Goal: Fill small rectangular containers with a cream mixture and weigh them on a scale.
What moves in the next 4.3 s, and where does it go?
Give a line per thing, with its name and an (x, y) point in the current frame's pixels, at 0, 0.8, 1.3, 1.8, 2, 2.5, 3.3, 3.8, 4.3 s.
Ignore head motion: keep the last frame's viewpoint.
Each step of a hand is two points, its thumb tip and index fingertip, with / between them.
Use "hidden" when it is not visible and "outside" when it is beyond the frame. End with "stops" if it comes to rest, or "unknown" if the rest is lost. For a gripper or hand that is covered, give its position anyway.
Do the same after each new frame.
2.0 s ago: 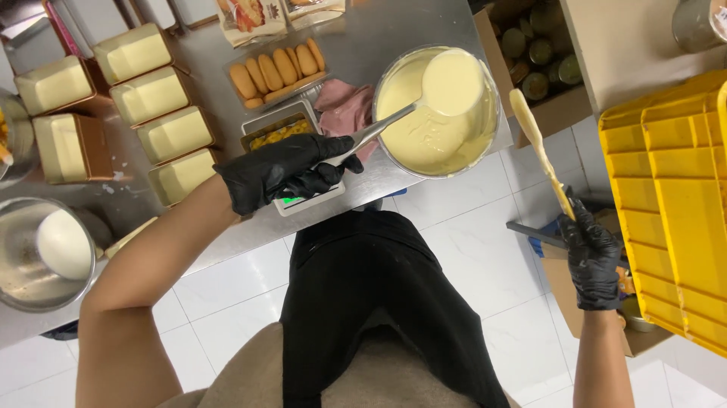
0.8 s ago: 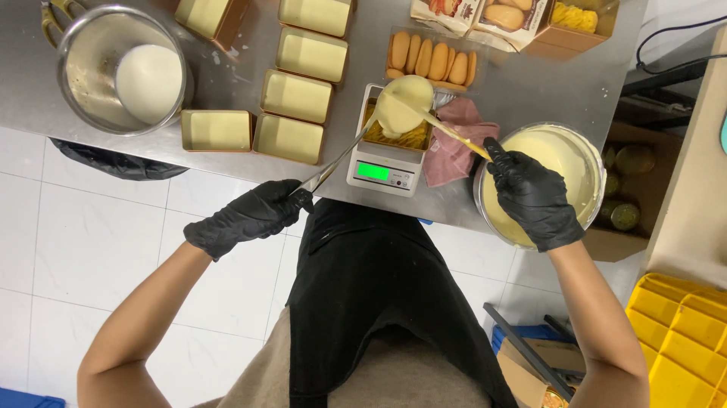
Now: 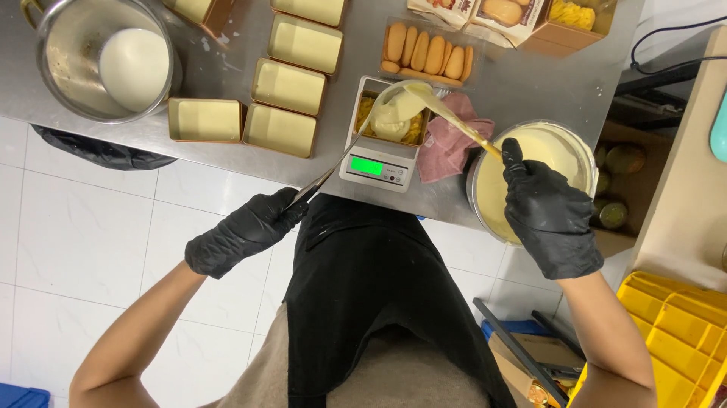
metal ladle: (361, 129) (355, 136) (357, 135) (354, 123) (356, 121) (364, 114) (508, 186) (498, 205) (498, 205)
yellow spatula: (460, 124) (432, 128) (435, 129) (444, 130) (435, 140) (448, 142) (604, 219) (491, 198) (491, 198)
rectangular tin with mango and cream: (390, 119) (390, 119) (390, 119) (390, 119) (390, 119) (390, 119) (390, 119) (390, 119) (418, 114)
left hand: (301, 211)/(298, 206) (299, 217)/(294, 202) (297, 215)/(295, 198) (300, 208)/(302, 201) (306, 206)/(311, 207) (298, 210)/(307, 207) (439, 218)/(435, 237) (445, 214)/(453, 167) (391, 146)/(414, 68)
right hand: (518, 197)/(506, 146) (501, 194)/(484, 144) (503, 193)/(489, 145) (507, 195)/(497, 160) (491, 189)/(481, 158) (489, 189)/(487, 163) (580, 286)/(585, 260) (543, 267)/(573, 256) (458, 122)/(463, 100)

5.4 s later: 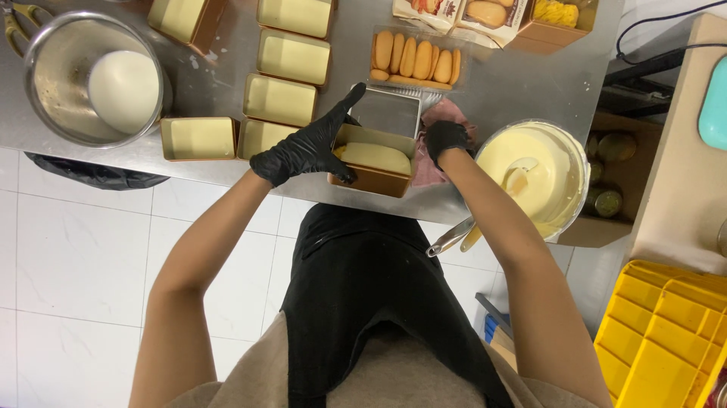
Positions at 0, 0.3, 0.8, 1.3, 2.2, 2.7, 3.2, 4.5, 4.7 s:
rectangular tin with mango and cream: (373, 161) (381, 160) (406, 156) (421, 150) (358, 183) (298, 210) (294, 203) (274, 204) (272, 208)
cream-filled rectangular tin: (264, 138) (264, 138) (264, 138) (264, 138) (264, 138) (264, 138) (264, 138) (273, 154) (280, 158)
cream-filled rectangular tin: (279, 100) (279, 100) (279, 100) (279, 100) (279, 100) (279, 100) (279, 100) (279, 100) (286, 114)
left hand: (351, 185)/(362, 86) (366, 190)/(354, 100) (401, 188)/(359, 121) (414, 176)/(370, 113) (327, 211)/(330, 146) (293, 237)/(257, 186) (295, 230)/(258, 182) (264, 218)/(258, 165) (263, 215)/(260, 165)
right hand: (428, 136)/(427, 129) (433, 139)/(431, 136) (446, 143)/(446, 113) (461, 142)/(466, 102) (385, 202)/(382, 164) (335, 199)/(329, 189) (339, 207)/(335, 199) (310, 143)/(298, 132) (313, 139)/(313, 143)

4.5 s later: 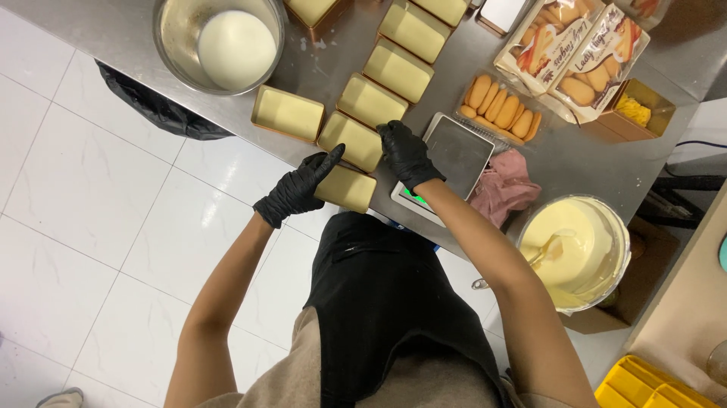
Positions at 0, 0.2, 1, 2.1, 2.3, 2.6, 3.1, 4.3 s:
rectangular tin with mango and cream: (345, 188) (344, 191) (315, 167) (308, 116) stops
rectangular tin with mango pieces: (633, 112) (633, 112) (633, 112) (633, 112) (623, 106) (621, 130) (481, 163) (440, 159)
cream-filled rectangular tin: (352, 142) (356, 147) (382, 156) (378, 145) stops
cream-filled rectangular tin: (373, 103) (375, 109) (400, 117) (379, 122) stops
cream-filled rectangular tin: (287, 114) (287, 114) (295, 109) (304, 66) stops
left hand: (318, 198)/(340, 147) (319, 195)/(342, 148) (292, 179)/(314, 127) (351, 184)/(351, 161) (389, 200)/(396, 182) (388, 194)/(380, 182) (370, 202)/(370, 190) (407, 212)/(407, 228)
right hand: (384, 143)/(379, 129) (387, 140)/(386, 144) (412, 157)/(413, 148) (580, 130)/(598, 107) (589, 132)/(613, 107) (609, 139)/(612, 135) (468, 190)/(464, 180) (474, 318)/(493, 298)

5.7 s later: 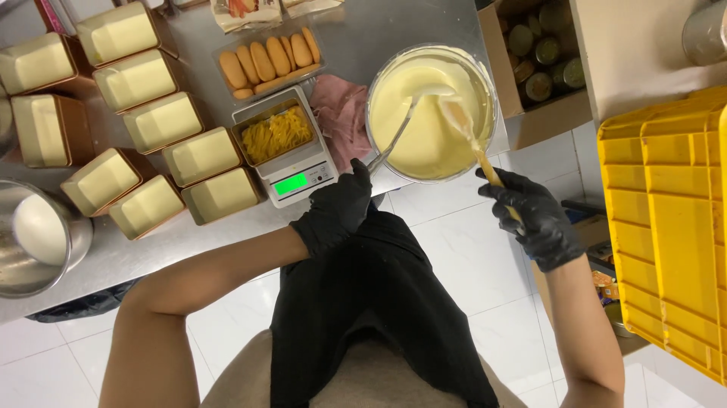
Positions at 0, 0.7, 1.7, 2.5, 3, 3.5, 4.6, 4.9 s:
metal ladle: (400, 130) (401, 148) (436, 109) (443, 121) (456, 124) (455, 119) (206, 173) (162, 180)
yellow spatula: (480, 155) (494, 137) (474, 149) (553, 172) (499, 153) (490, 179) (424, 117) (316, 119)
left hand: (364, 192)/(356, 166) (335, 188)/(340, 202) (336, 149)/(351, 172) (356, 149)/(366, 170) (371, 153)/(382, 175) (377, 145)/(390, 171) (205, 226)/(243, 236) (212, 239)/(237, 242)
right hand: (492, 191)/(481, 174) (513, 199)/(518, 171) (502, 194)/(500, 168) (569, 224)/(575, 201) (520, 195)/(521, 174) (514, 227)/(513, 207) (502, 158)/(491, 130) (428, 140)/(413, 118)

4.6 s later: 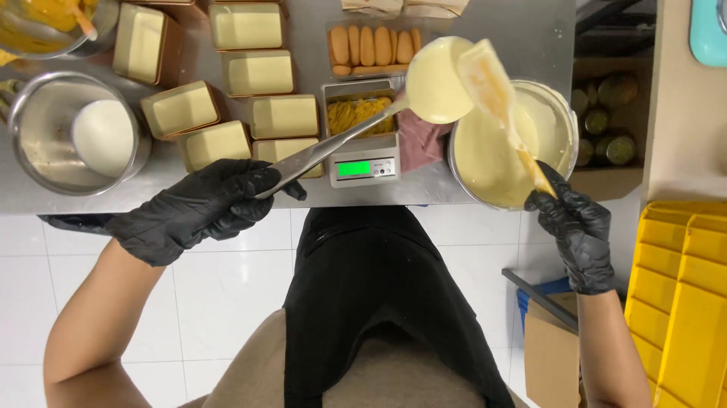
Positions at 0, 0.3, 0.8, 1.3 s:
metal ladle: (386, 112) (327, 114) (324, 123) (325, 127)
yellow spatula: (515, 136) (430, 107) (406, 100) (400, 104)
left hand: (271, 175)/(297, 196) (259, 190)/(277, 202) (272, 210)/(281, 200) (277, 213)/(282, 204)
right hand: (548, 200)/(544, 172) (483, 162)/(478, 137) (465, 148)/(451, 118) (471, 154)/(445, 119)

